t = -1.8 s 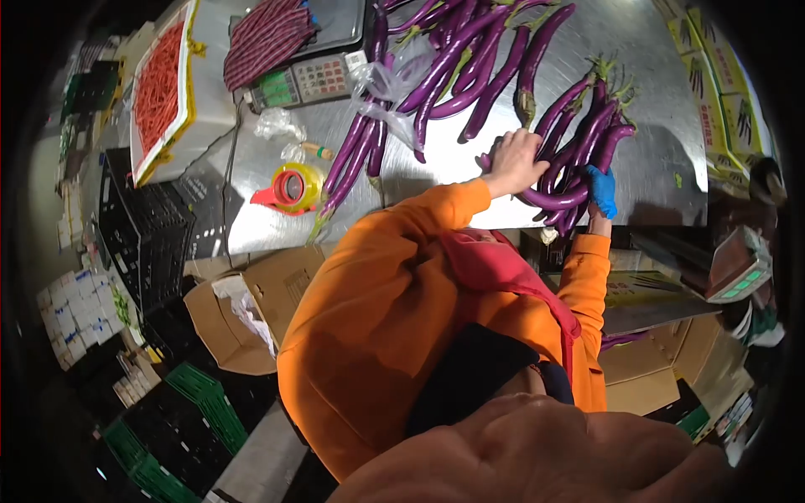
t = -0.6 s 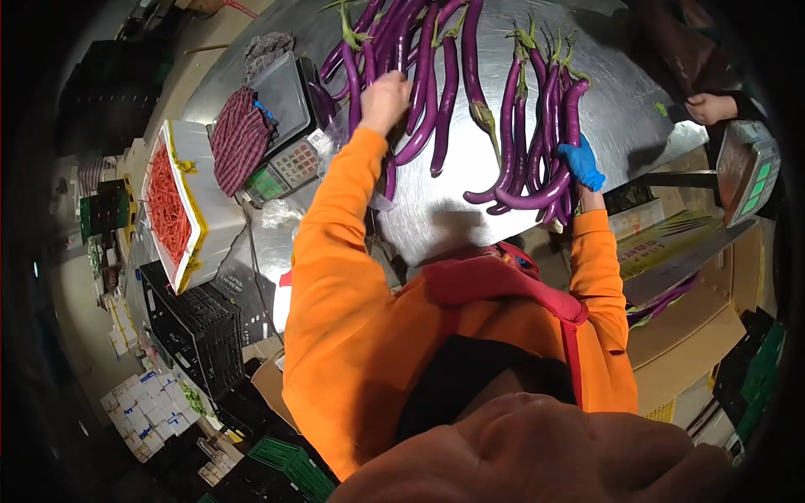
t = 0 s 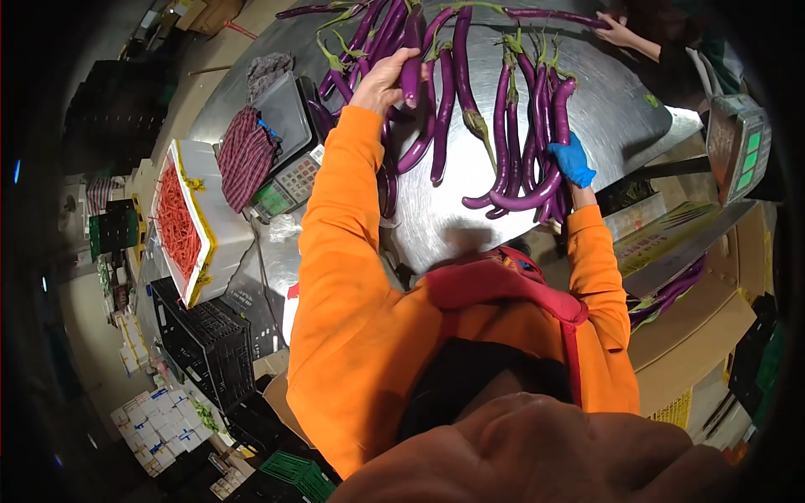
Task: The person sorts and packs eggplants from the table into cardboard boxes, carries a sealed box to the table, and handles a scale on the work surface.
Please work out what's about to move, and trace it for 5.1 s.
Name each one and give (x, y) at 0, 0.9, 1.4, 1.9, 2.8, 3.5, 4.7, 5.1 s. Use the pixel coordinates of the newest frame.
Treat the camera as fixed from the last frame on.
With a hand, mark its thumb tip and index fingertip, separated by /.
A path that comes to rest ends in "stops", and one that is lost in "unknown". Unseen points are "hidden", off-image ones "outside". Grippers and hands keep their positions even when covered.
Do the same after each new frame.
bunch of purple eggplants: (533, 138) (534, 154) (539, 132) (538, 133) (536, 136) (540, 144) (534, 144) (537, 157)
long purple eggplant: (413, 53) (498, 69) (491, 99) (425, 65) (451, 34) (506, 50) (514, 59) (551, 88)
left hand: (418, 54)/(420, 65) (526, 91)/(531, 93) (526, 162)/(514, 119) (487, 169)/(476, 135) (470, 42)/(487, 50) (536, 81)/(521, 80) (510, 55)/(519, 55) (528, 74)/(540, 55)

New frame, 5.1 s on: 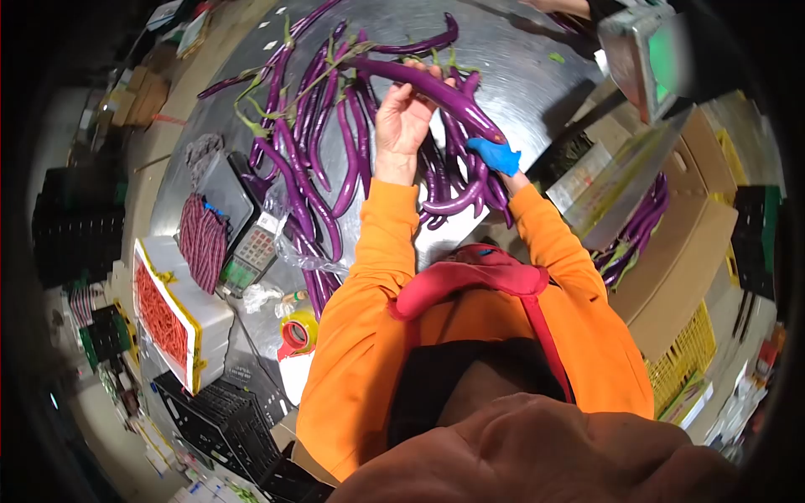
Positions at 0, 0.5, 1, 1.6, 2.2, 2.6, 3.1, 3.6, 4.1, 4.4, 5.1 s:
bunch of purple eggplants: (458, 157) (448, 129) (455, 126) (450, 123) (449, 134) (444, 125) (454, 132) (450, 126) (453, 136) stops
long purple eggplant: (434, 91) (512, 121) (474, 115) outside (449, 124) (412, 138) (325, 19) hidden hidden hidden hidden
curved long-stemmed purple eggplant: (425, 45) (425, 45) (425, 45) (425, 45) (425, 45) (425, 45) (425, 45) (425, 45) (425, 45) (425, 45) (383, 32)
left hand: (408, 87)/(415, 64) (531, 152)/(529, 113) (460, 109)/(472, 110) outside (509, 127)/(506, 123) (498, 184)/(490, 169) (366, 34)/(359, 29) (322, 49)/(321, 49) (277, 81)/(280, 82) (319, 82)/(322, 89) (381, 66)/(380, 59)
right hand: (468, 140)/(466, 129) (543, 149)/(541, 118) (467, 139)/(468, 120) (471, 141)/(470, 127) (478, 153)/(479, 139) (471, 144)/(474, 133) (474, 147)/(476, 128) (473, 147)/(474, 126) (474, 145)/(476, 126) stops

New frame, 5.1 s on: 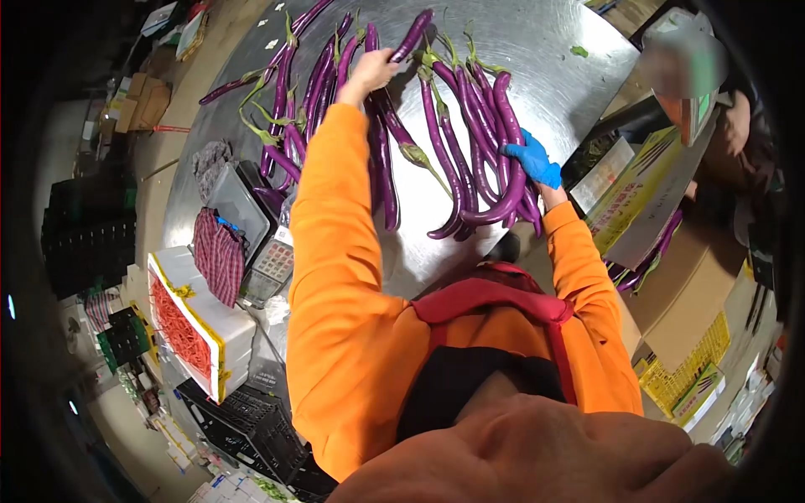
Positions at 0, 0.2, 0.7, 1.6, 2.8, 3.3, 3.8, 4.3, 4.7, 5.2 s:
bunch of purple eggplants: (481, 145) (480, 150) (486, 157) (485, 149) (482, 145) (481, 146) (481, 147) (490, 162) (486, 172) (482, 173)
curved long-stemmed purple eggplant: (409, 40) (404, 51) (427, 150) (440, 138) (464, 156) (464, 156) hidden hidden hidden hidden
slender dark purple eggplant: (384, 166) (384, 166) (384, 166) (384, 166) (378, 142) (378, 154) (454, 142) (465, 163) hidden hidden
left hand: (397, 65)/(394, 57) (357, 78)/(367, 62) (447, 98)/(456, 93) (452, 199)/(422, 178) (397, 165)/(384, 162) (377, 159)/(382, 157) (446, 131)/(442, 129) (456, 130)/(447, 132) (466, 149)/(430, 148) (476, 142)/(478, 147)

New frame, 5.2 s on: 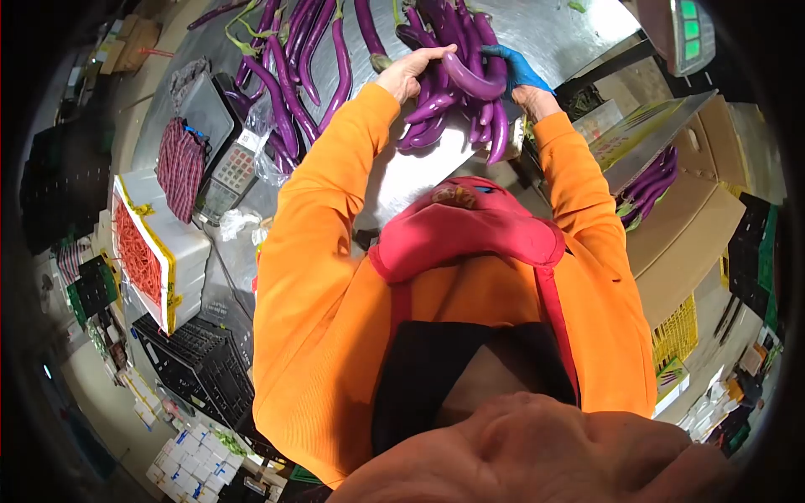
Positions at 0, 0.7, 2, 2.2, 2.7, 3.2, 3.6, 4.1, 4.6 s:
bunch of purple eggplants: (458, 78) (462, 29) (696, 235) (694, 311) (662, 217) (626, 203) (629, 209) (626, 197) (627, 191)
left hand: (454, 47)/(457, 57) outside/(474, 14) (646, 270)/(670, 203) (741, 296)/(756, 258) (682, 216)/(684, 191) (626, 201)/(614, 165) (625, 203)/(615, 170) (638, 229)/(641, 222) (610, 248)/(606, 240)
right hand: (487, 46)/(476, 47) outside (659, 308)/(676, 261) (728, 315)/(741, 285) (674, 225)/(676, 212) (642, 223)/(641, 220) (664, 226)/(676, 231) (644, 228)/(654, 223) (635, 229)/(641, 229)

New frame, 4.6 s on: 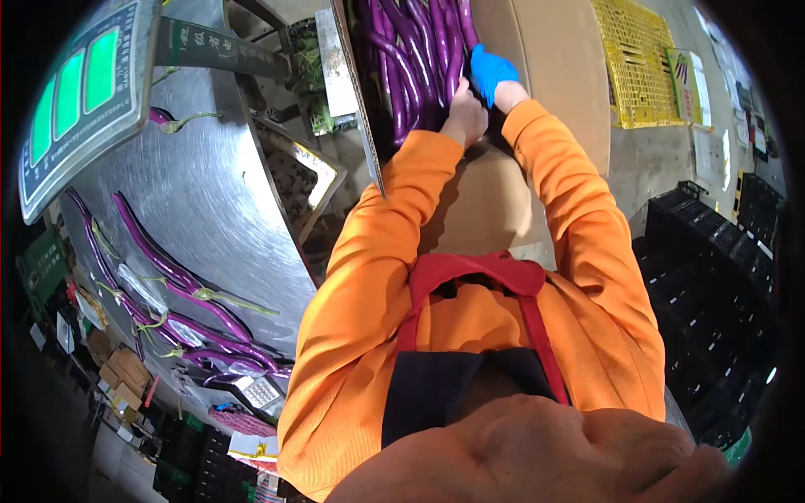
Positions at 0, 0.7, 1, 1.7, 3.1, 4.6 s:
bunch of purple eggplants: (421, 57) (419, 48) (429, 66) (428, 74) (435, 63) (428, 75)
left hand: (479, 119)/(471, 114) (470, 118)/(466, 116) (382, 40)/(391, 35) (473, 128)/(467, 129) (424, 86)/(383, 73) (421, 110)/(390, 94)
right hand: (476, 68)/(482, 56) (468, 68)/(476, 60) (435, 50)/(455, 49) (464, 62)/(469, 54) (441, 85)/(456, 72) (418, 66)/(437, 57)

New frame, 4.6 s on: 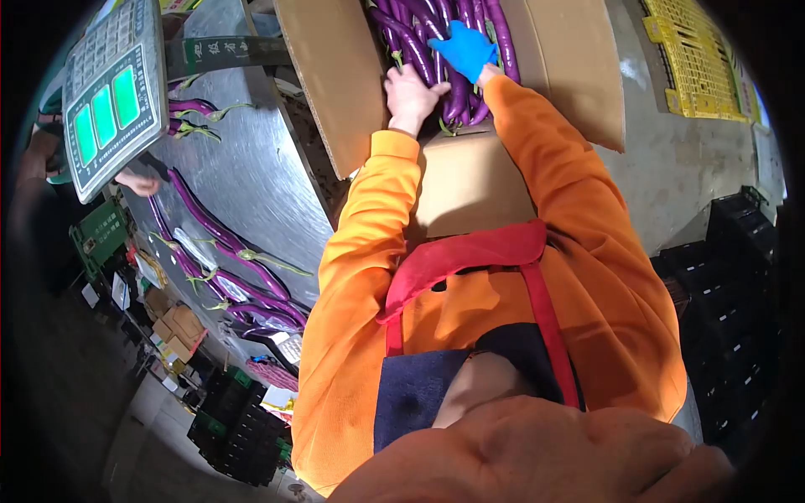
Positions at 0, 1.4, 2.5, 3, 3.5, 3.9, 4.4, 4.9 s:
bunch of purple eggplants: (443, 50) (442, 46) (435, 47) (440, 51) (442, 36) (432, 23) (438, 42) (435, 29)
left hand: (438, 85)/(407, 72) (410, 91)/(387, 73) (404, 81)/(393, 73) (403, 80)/(395, 76) (418, 93)/(392, 73) (459, 93)/(428, 47) (447, 99)/(422, 55) (440, 98)/(421, 54)
right hand: (431, 42)/(453, 32) (393, 43)/(407, 34) (445, 8)/outside (426, 47)/(438, 20) (412, 55)/(408, 21) (433, 22)/outside (439, 24)/outside (426, 33)/(424, 6)

